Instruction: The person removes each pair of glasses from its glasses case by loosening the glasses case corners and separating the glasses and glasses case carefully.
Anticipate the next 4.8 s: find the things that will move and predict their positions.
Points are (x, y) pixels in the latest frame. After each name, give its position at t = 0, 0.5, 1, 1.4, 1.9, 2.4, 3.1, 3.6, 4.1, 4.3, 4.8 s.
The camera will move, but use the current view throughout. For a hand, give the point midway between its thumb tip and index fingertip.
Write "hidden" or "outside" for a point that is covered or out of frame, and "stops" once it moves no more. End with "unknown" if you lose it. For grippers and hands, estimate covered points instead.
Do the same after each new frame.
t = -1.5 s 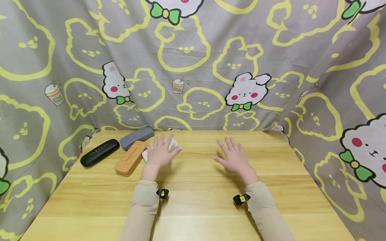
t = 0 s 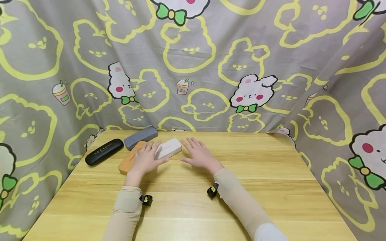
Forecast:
white glasses case: (166, 150) (166, 150) (164, 150) (164, 150) (166, 150) (172, 153) (173, 154) (173, 152) (177, 150) (180, 149) (188, 149)
right hand: (181, 150) (173, 147) (170, 147) (170, 146) (171, 146) (177, 149) (179, 150) (181, 148) (186, 147) (188, 146) (196, 146)

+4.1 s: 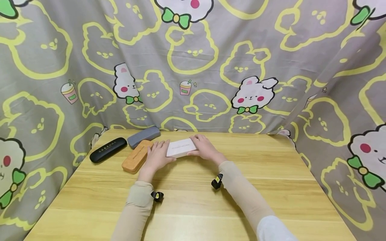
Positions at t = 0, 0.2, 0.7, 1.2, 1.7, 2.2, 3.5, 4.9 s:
white glasses case: (180, 148) (183, 146) (191, 146) (199, 147) (208, 148) (218, 151) (246, 161) (271, 170)
right hand: (188, 146) (190, 145) (198, 145) (207, 147) (217, 148) (227, 151) (255, 161) (281, 171)

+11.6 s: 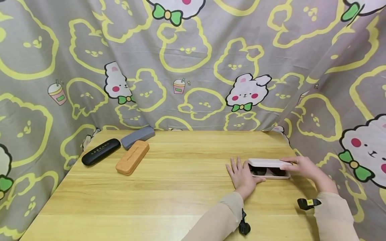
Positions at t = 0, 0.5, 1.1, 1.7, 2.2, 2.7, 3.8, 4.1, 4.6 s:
right hand: (283, 165) (282, 163) (281, 160) (282, 153) (285, 157) (285, 161) (280, 168) (277, 168) (276, 169)

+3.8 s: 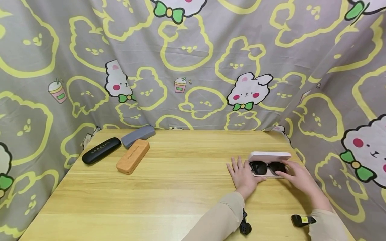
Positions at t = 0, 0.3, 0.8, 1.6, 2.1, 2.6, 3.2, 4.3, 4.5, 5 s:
black sunglasses: (268, 168) (268, 168) (269, 168) (269, 168) (272, 170) (273, 170) (276, 169) (283, 171) (284, 172) (285, 178)
right hand: (281, 167) (278, 168) (277, 168) (279, 167) (282, 170) (282, 172) (285, 171) (293, 173) (294, 175) (294, 181)

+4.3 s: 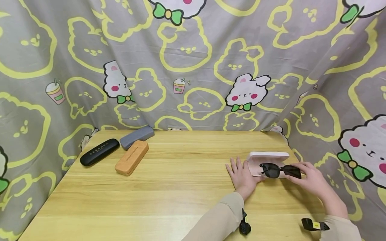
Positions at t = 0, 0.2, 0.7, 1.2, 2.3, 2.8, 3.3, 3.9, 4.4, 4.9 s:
black sunglasses: (281, 171) (283, 172) (283, 178) (284, 182) (281, 189) stops
right hand: (291, 173) (293, 175) (292, 181) (292, 185) (289, 190) (289, 191) (289, 192) (289, 186) (289, 173) (289, 163)

